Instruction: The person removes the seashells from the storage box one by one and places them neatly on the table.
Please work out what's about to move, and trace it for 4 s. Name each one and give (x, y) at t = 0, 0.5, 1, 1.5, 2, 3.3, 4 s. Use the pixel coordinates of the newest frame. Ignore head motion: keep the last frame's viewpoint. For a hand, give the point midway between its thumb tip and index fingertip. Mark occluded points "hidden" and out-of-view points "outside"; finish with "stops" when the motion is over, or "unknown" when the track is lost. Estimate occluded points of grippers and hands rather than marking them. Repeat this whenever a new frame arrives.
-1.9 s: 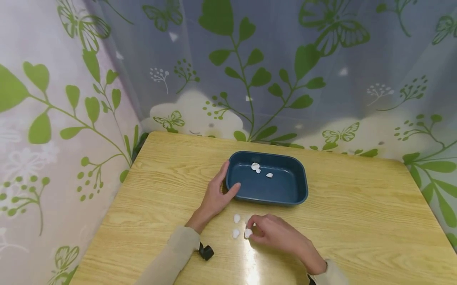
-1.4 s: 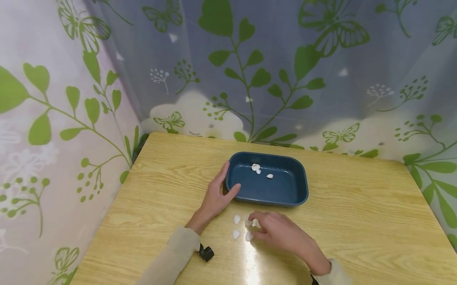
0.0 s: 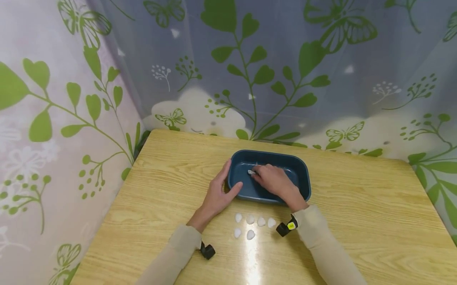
cream-white seashell: (251, 172) (243, 179) (243, 182) (247, 183) (249, 182) (253, 183) (256, 184)
right hand: (251, 174) (244, 178) (241, 180) (249, 179) (247, 181) (252, 183) (254, 183)

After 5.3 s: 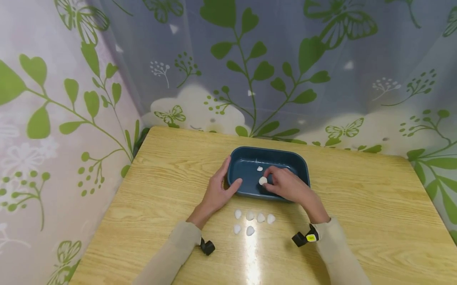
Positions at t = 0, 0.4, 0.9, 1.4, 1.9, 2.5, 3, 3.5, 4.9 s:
cream-white seashell: (263, 180) (267, 188) (266, 224) (263, 231) stops
small white seashell: (260, 169) (260, 169) (260, 169) (260, 169) (260, 169) (260, 169) (260, 169) (261, 174) (260, 179)
right hand: (262, 180) (266, 188) (266, 221) (263, 227) (267, 202) (266, 174) (258, 170) (259, 173) (260, 177)

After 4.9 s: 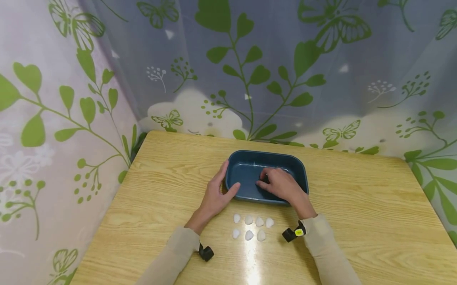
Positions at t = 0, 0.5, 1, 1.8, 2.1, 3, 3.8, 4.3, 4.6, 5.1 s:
small white seashell: (258, 182) (259, 183) (259, 182) (258, 182) (260, 181) (263, 183) (279, 207) (281, 219) (281, 221) (280, 224)
right hand: (258, 180) (258, 181) (258, 180) (257, 180) (258, 180) (262, 181) (278, 206) (280, 216) (280, 217) (278, 220)

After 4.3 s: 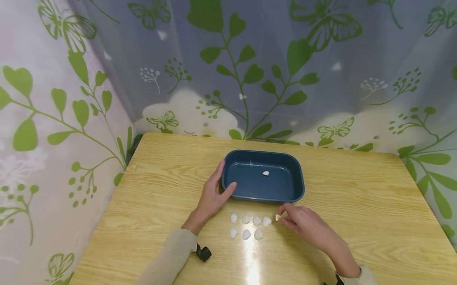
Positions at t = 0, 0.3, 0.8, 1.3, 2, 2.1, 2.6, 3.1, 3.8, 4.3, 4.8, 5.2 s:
small white teardrop-shaped seashell: (266, 173) (266, 173) (266, 173) (266, 173) (266, 173) (266, 173) (266, 173) (269, 177) hidden hidden (265, 184) (266, 184)
right hand: (277, 215) (277, 216) (275, 218) (276, 214) (270, 178) (269, 177) (264, 175) (265, 178) (260, 181) (261, 179) (263, 182) (264, 182)

